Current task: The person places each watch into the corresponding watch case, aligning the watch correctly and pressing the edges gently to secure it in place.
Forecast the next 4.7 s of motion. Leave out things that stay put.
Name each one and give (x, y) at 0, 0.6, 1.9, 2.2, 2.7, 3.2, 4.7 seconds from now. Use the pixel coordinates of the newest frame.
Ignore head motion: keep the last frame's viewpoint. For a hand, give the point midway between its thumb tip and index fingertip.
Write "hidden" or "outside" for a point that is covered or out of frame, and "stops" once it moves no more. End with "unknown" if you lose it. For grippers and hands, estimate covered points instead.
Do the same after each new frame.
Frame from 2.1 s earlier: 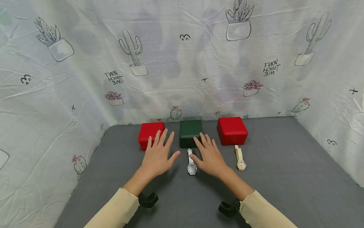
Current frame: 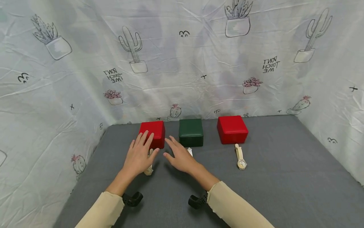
red watch box: (152, 134) (152, 134) (150, 132) (151, 132) (150, 131) (151, 128) (152, 124)
right hand: (162, 148) (158, 141) (156, 134) (156, 135) (159, 134) stops

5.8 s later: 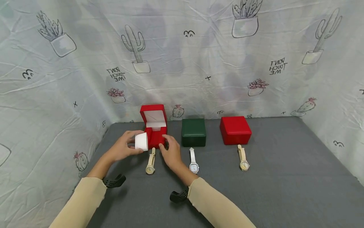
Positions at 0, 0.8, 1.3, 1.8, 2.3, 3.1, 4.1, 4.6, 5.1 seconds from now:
gold watch with cream strap: (151, 163) (151, 163) (151, 163) (153, 158) (154, 155) (160, 151) (166, 148) (169, 149) (167, 151)
white watch cushion: (141, 142) (135, 153) (135, 156) (139, 157) (144, 154) (151, 150) (155, 148) (158, 152) (159, 149)
left hand: (140, 142) (134, 153) (134, 156) (137, 156) (142, 153) (149, 150) (156, 150) (159, 153) (160, 150)
right hand: (158, 140) (144, 161) (143, 166) (144, 159) (147, 153) (154, 145) (161, 139) (161, 142) (161, 144)

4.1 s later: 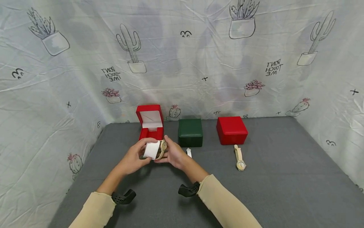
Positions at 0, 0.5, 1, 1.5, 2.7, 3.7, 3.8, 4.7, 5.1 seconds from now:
gold watch with cream strap: (163, 149) (166, 151) (164, 152) (163, 142) (159, 138) (160, 142) (161, 142) (164, 141) (165, 143)
white watch cushion: (151, 150) (154, 154) (155, 151) (155, 143) (153, 139) (156, 143) (156, 143) (160, 143) (163, 145)
left hand: (152, 151) (155, 154) (156, 151) (155, 143) (153, 139) (156, 142) (156, 141) (155, 142) (159, 142)
right hand: (157, 140) (157, 143) (157, 145) (159, 141) (158, 148) (159, 144) (160, 144) stops

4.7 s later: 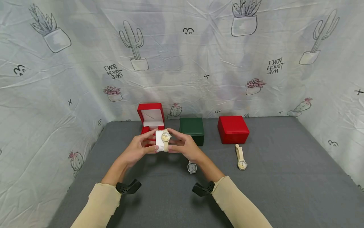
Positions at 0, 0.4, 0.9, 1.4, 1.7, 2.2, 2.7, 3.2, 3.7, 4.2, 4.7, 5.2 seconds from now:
gold watch with cream strap: (166, 139) (166, 140) (168, 142) (155, 134) (151, 131) stops
white watch cushion: (162, 141) (165, 142) (167, 144) (156, 136) (151, 133) (150, 134) (151, 132) (151, 132) (152, 133) stops
left hand: (157, 139) (160, 140) (162, 141) (150, 133) (144, 131) (144, 131) (145, 131) (144, 131) (146, 132) (146, 135) (143, 129) (137, 108)
right hand: (165, 139) (164, 140) (164, 141) (165, 138) (157, 139) (153, 139) (153, 137) (152, 135) (152, 138) (151, 140) (155, 135) (160, 133)

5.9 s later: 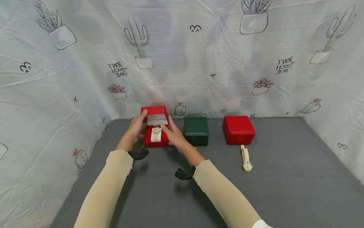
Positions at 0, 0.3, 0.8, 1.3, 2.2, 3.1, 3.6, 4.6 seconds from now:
left hand: (143, 112) (142, 115) (142, 122) (142, 131) (152, 120) (186, 129) (186, 130) (186, 122)
right hand: (163, 120) (162, 119) (162, 122) (161, 130) (175, 120) (203, 127) (201, 132) (205, 136)

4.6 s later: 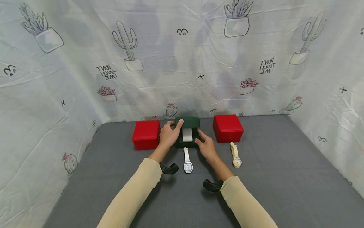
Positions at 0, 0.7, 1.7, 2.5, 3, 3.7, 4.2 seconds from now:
white watch cushion: (187, 135) (187, 135) (188, 134) (186, 133) (175, 144) (174, 154) (179, 153)
silver watch with white strap: (188, 163) (188, 163) (188, 163) (188, 163) (188, 163) (187, 160) (192, 152)
left hand: (176, 122) (176, 118) (187, 134) (186, 133) (174, 145) (173, 155) (177, 152)
right hand: (195, 135) (195, 135) (195, 135) (195, 135) (193, 141) (181, 161) (184, 153)

